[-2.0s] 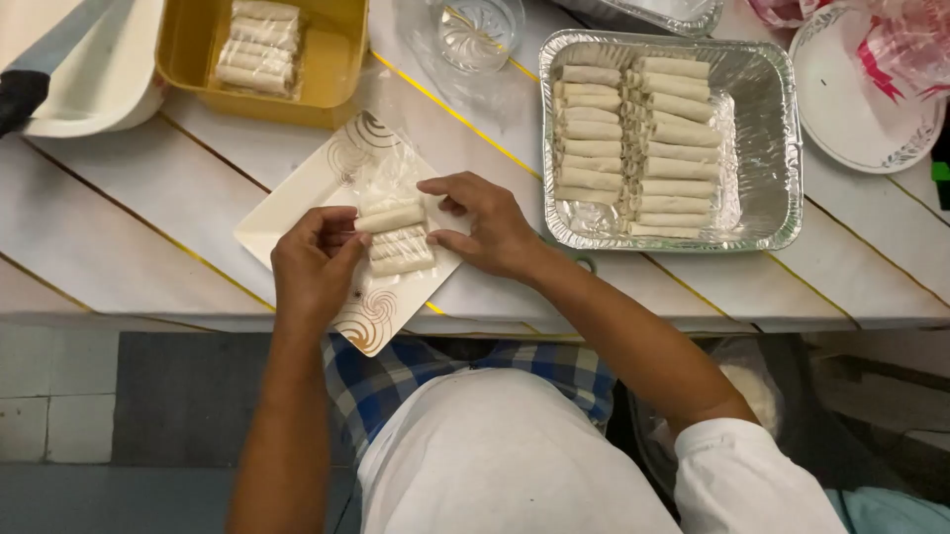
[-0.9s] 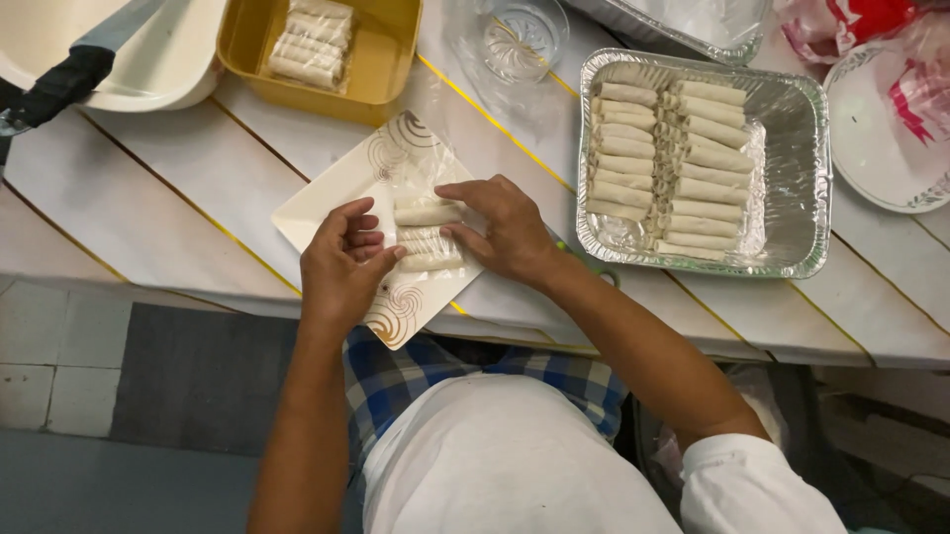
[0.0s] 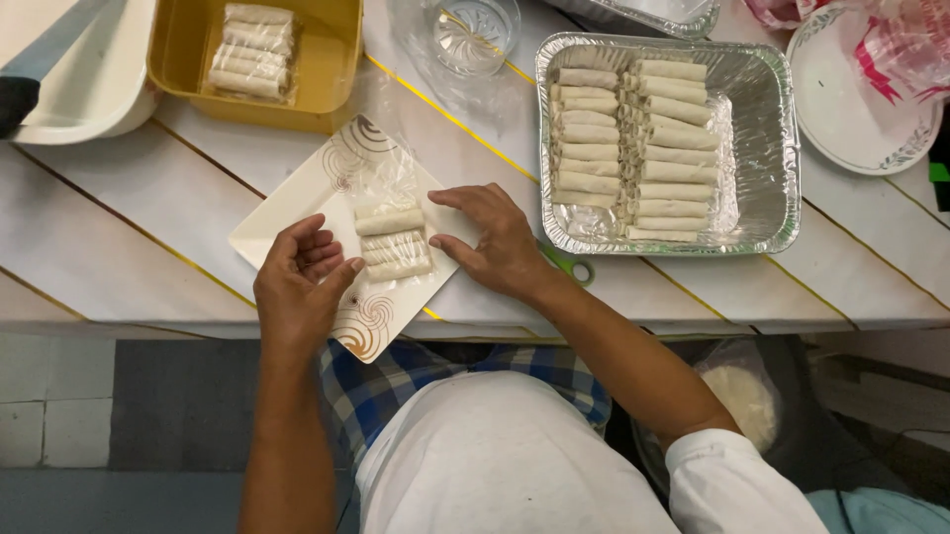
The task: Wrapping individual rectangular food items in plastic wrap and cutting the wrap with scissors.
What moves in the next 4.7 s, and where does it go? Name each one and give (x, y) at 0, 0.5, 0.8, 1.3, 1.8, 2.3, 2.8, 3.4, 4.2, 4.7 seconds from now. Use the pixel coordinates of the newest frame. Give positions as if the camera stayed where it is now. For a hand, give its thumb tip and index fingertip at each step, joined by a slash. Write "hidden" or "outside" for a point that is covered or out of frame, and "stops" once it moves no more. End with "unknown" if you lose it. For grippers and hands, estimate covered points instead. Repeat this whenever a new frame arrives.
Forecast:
white spring roll: (389, 221) (389, 221) (389, 221) (389, 221) (389, 221) (389, 221) (385, 224) (381, 225) (391, 263) (393, 276)
left hand: (360, 263)/(319, 220) (363, 268)/(320, 222) (361, 266)/(321, 220) (362, 266)/(319, 220) (361, 266)/(319, 221) (363, 266)/(318, 218) (364, 266)/(319, 221) (361, 266)/(318, 220) (410, 290)/(384, 250) (408, 289)/(390, 267)
right hand: (438, 236)/(431, 192) (427, 236)/(421, 203) (423, 239)/(417, 208) (427, 244)/(421, 209) (413, 235)/(403, 195) (412, 235)/(398, 201) (404, 237)/(386, 208) (391, 234)/(378, 220) (392, 276)/(391, 237) (410, 293)/(408, 252)

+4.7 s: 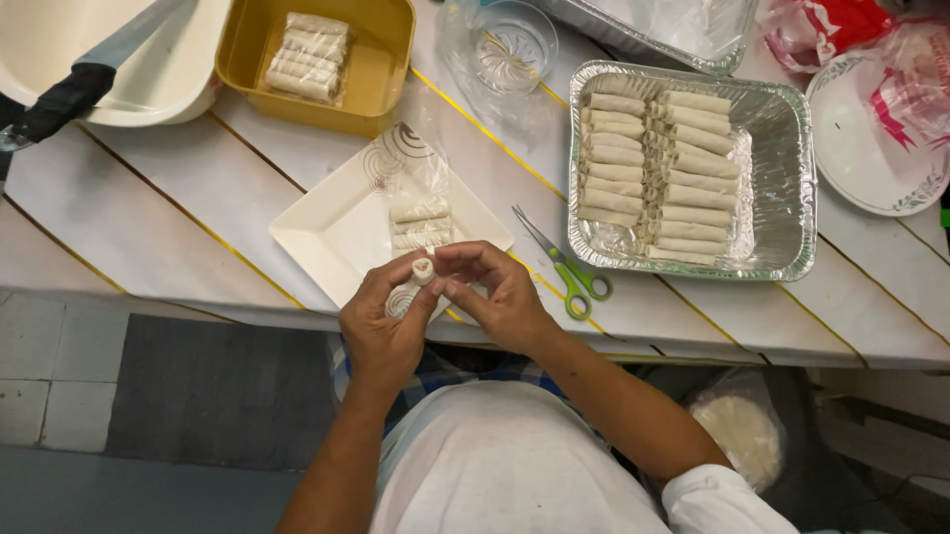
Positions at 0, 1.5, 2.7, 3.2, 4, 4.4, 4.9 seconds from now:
white spring roll: (423, 271) (415, 271) (456, 274) (459, 279) (490, 280) (507, 271) (515, 270)
green-handled scissors: (563, 263) (563, 263) (563, 263) (565, 274) (580, 272) (564, 323) (551, 324)
left hand: (442, 282)/(426, 260) (408, 267)/(407, 258) (471, 286)/(453, 268) (476, 293)/(457, 268) (504, 291)/(491, 263) (518, 280)/(511, 252) (531, 274)/(525, 254)
right hand: (441, 287)/(442, 249) (481, 325)/(478, 313) (593, 305)/(598, 294) (589, 305)/(594, 290) (591, 317)/(605, 284) (563, 377)/(566, 324) (553, 382)/(549, 333)

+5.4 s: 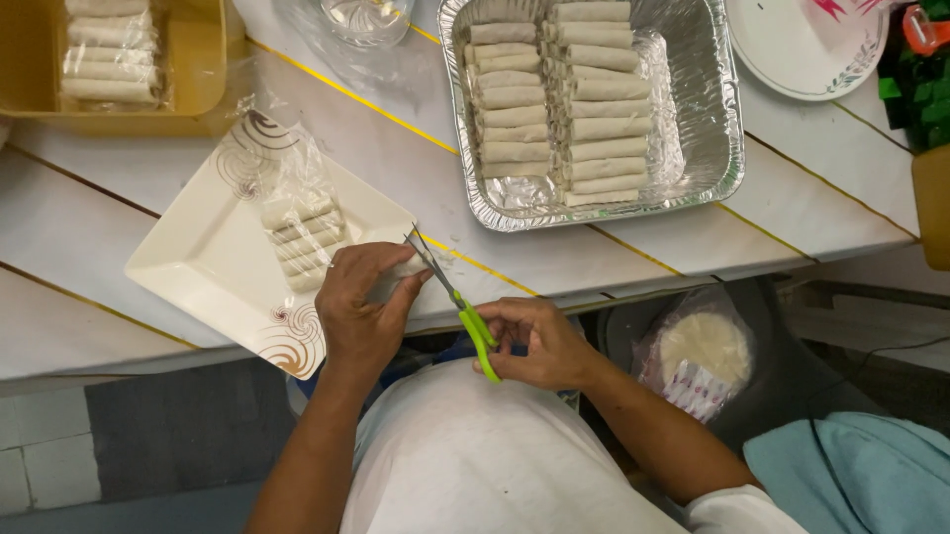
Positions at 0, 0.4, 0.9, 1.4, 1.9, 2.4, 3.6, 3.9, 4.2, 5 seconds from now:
white spring roll: (407, 267) (407, 268) (408, 268) (403, 271) (401, 273) (402, 274) (399, 275) (401, 276) (404, 276) (366, 282)
green-handled scissors: (465, 307) (465, 309) (472, 316) (474, 316) (469, 316) (470, 317) (469, 319) (469, 319) (475, 315) (481, 296)
left hand: (424, 267)/(409, 251) (424, 270)/(412, 251) (423, 272)/(413, 241) (418, 270)/(415, 252) (411, 272)/(415, 253) (413, 275)/(416, 253) (419, 280)/(417, 258) (418, 279)/(418, 258) (419, 280)/(423, 258) (389, 283)/(370, 254)
right hand: (475, 369)/(466, 317) (478, 366)/(468, 320) (481, 366)/(472, 325) (480, 372)/(468, 317) (474, 370)/(462, 317) (478, 368)/(466, 323) (479, 374)/(467, 327) (476, 371)/(465, 328) (485, 360)/(471, 325) (490, 348)/(487, 299)

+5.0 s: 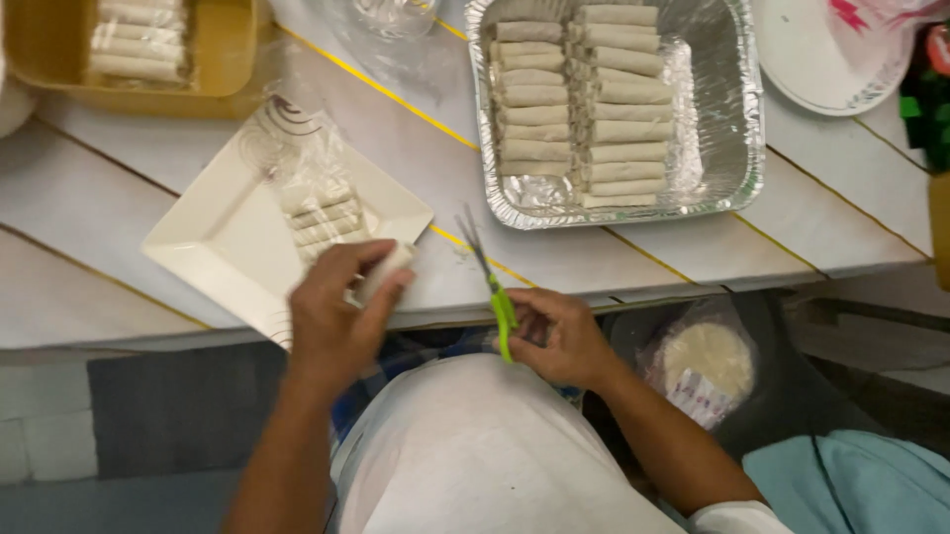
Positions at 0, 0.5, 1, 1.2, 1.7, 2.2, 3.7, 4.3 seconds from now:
white spring roll: (386, 271) (298, 192) (324, 187) (323, 188) (324, 189) (312, 190) (359, 224) (355, 229)
left hand: (409, 273)/(391, 243) (306, 205)/(303, 184) (329, 199)/(326, 184) (331, 201)/(324, 187) (331, 202)/(324, 191) (322, 206)/(316, 176) (342, 207)/(349, 194) (390, 233)/(350, 209)
right hand: (502, 345)/(501, 296) (501, 344)/(497, 298) (495, 344)/(492, 302) (498, 344)/(492, 302) (497, 344)/(493, 301) (499, 346)/(497, 299) (482, 356)/(480, 306) (487, 345)/(485, 298)

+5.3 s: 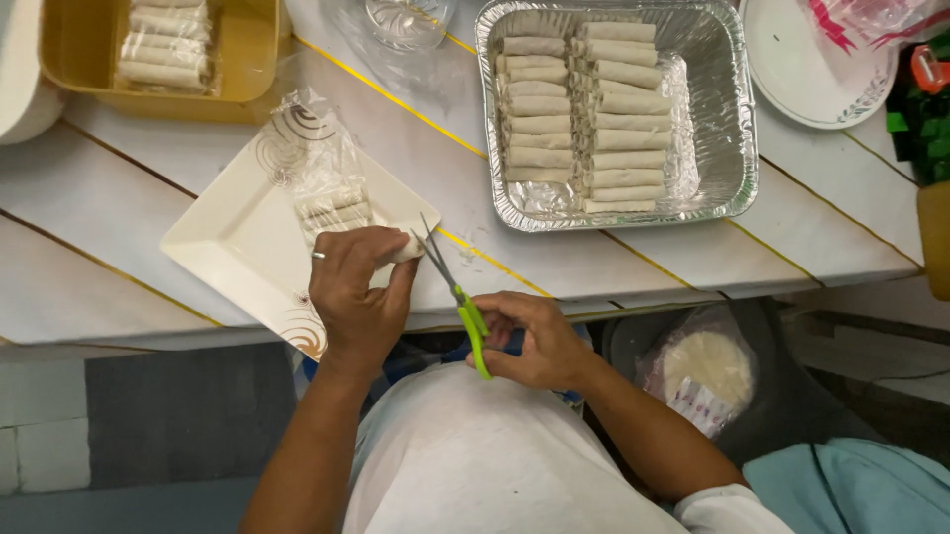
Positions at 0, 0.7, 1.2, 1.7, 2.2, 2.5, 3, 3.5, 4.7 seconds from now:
white spring roll: (402, 249) (415, 257) (424, 258) (426, 261) (424, 265) (425, 266) (430, 263) (431, 257) (434, 265)
green-handled scissors: (462, 300) (466, 300) (475, 301) (490, 306) (482, 309) (482, 309) (493, 299) (497, 294) (505, 252)
left hand: (417, 242)/(407, 242) (431, 248)/(425, 243) (441, 257)/(436, 242) (444, 266)/(444, 238) (442, 272)/(442, 244) (444, 271)/(446, 248) (441, 271)/(449, 247) (442, 259)/(447, 235) (440, 257)/(439, 236)
right hand: (468, 361)/(464, 310) (472, 357)/(466, 307) (478, 354)/(474, 313) (491, 365)/(487, 315) (484, 365)/(481, 312) (482, 362)/(478, 314) (492, 351)/(485, 316) (499, 351)/(490, 314) (527, 293)/(536, 263)

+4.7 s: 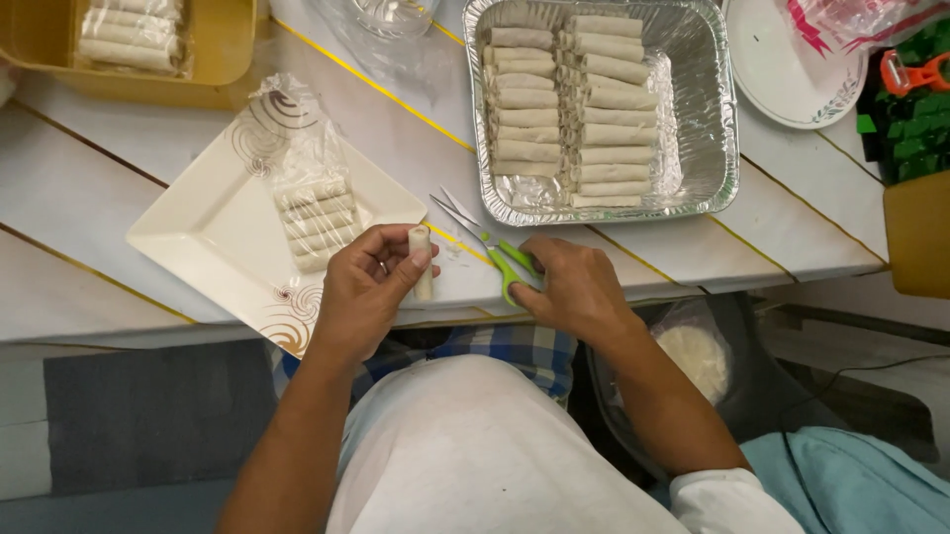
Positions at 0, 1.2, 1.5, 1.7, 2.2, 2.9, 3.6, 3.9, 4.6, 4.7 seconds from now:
white spring roll: (422, 261) (392, 256) (414, 270) (431, 282) (446, 292) (441, 288) (429, 288) stops
left hand: (428, 252)/(426, 231) (381, 248)/(375, 238) (405, 266)/(397, 258) (419, 278)/(410, 272) (460, 303)/(449, 271) (456, 297)/(451, 264) (439, 296)/(440, 268) (439, 296)/(443, 268) (442, 292)/(448, 272) (441, 295)/(450, 275)
right hand: (515, 289)/(524, 259) (523, 272)/(520, 245) (471, 302)/(483, 265) (461, 301)/(469, 270) (468, 291)/(474, 278) (463, 286)/(468, 270) (457, 294)/(463, 269) (459, 288)/(461, 275) stops

